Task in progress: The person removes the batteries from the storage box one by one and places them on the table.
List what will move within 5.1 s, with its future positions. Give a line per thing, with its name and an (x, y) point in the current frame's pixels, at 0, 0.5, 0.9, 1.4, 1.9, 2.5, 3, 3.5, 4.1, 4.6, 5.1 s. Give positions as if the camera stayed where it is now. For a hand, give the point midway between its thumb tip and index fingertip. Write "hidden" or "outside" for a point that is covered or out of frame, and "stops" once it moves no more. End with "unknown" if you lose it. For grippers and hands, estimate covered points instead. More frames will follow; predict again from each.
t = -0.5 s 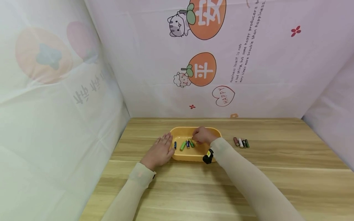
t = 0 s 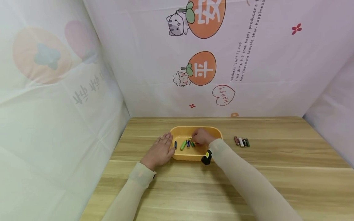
green and yellow battery: (192, 143) (192, 144) (194, 143) (195, 142) (195, 142) (198, 141) (202, 141) (207, 138) (212, 137) (216, 137) (221, 137)
right hand: (195, 140) (194, 141) (195, 142) (196, 140) (196, 140) (199, 139) (203, 138) (208, 136) (213, 134) (217, 134) (222, 134)

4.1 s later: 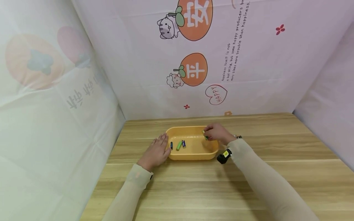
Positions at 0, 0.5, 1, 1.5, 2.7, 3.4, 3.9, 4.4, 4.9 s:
green and yellow battery: (206, 136) (210, 135) (214, 135) (220, 136) (232, 138) (240, 139) (245, 139) stops
right hand: (207, 133) (211, 132) (216, 132) (221, 133) (233, 135) (242, 135) (246, 134) stops

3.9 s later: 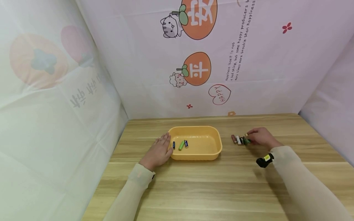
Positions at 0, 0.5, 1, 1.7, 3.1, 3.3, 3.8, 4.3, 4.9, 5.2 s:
right hand: (250, 135) (251, 137) (251, 137) (251, 137) (251, 138) (251, 138) (254, 138) (253, 134) (246, 126) (238, 124)

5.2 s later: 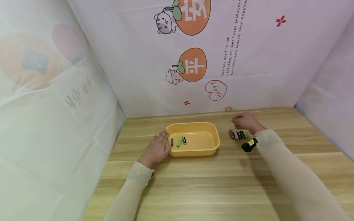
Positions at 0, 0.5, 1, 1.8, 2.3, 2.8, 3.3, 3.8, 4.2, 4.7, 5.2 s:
right hand: (235, 119) (226, 118) (214, 121) (202, 126) (198, 128) (194, 131) (192, 135) (190, 135) (187, 136) stops

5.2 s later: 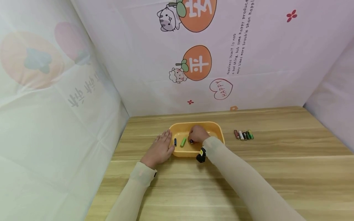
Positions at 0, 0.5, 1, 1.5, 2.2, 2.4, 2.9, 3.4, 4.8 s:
blue and silver battery: (191, 141) (191, 140) (190, 137) (191, 133) (193, 133) (194, 133) (197, 133) (201, 132) (215, 129)
right hand: (192, 139) (194, 138) (192, 133) (192, 130) (194, 129) (195, 129) (199, 129) (203, 128) (216, 125)

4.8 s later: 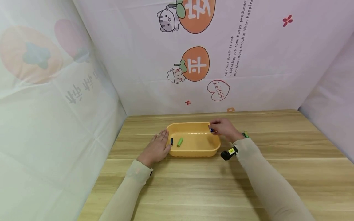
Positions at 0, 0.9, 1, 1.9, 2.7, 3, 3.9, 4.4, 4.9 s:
blue and silver battery: (211, 130) (221, 129) (223, 129) (237, 129) (246, 131) (249, 132) (251, 136) stops
right hand: (213, 125) (223, 125) (225, 125) (238, 125) (248, 126) (250, 128) (252, 131) stops

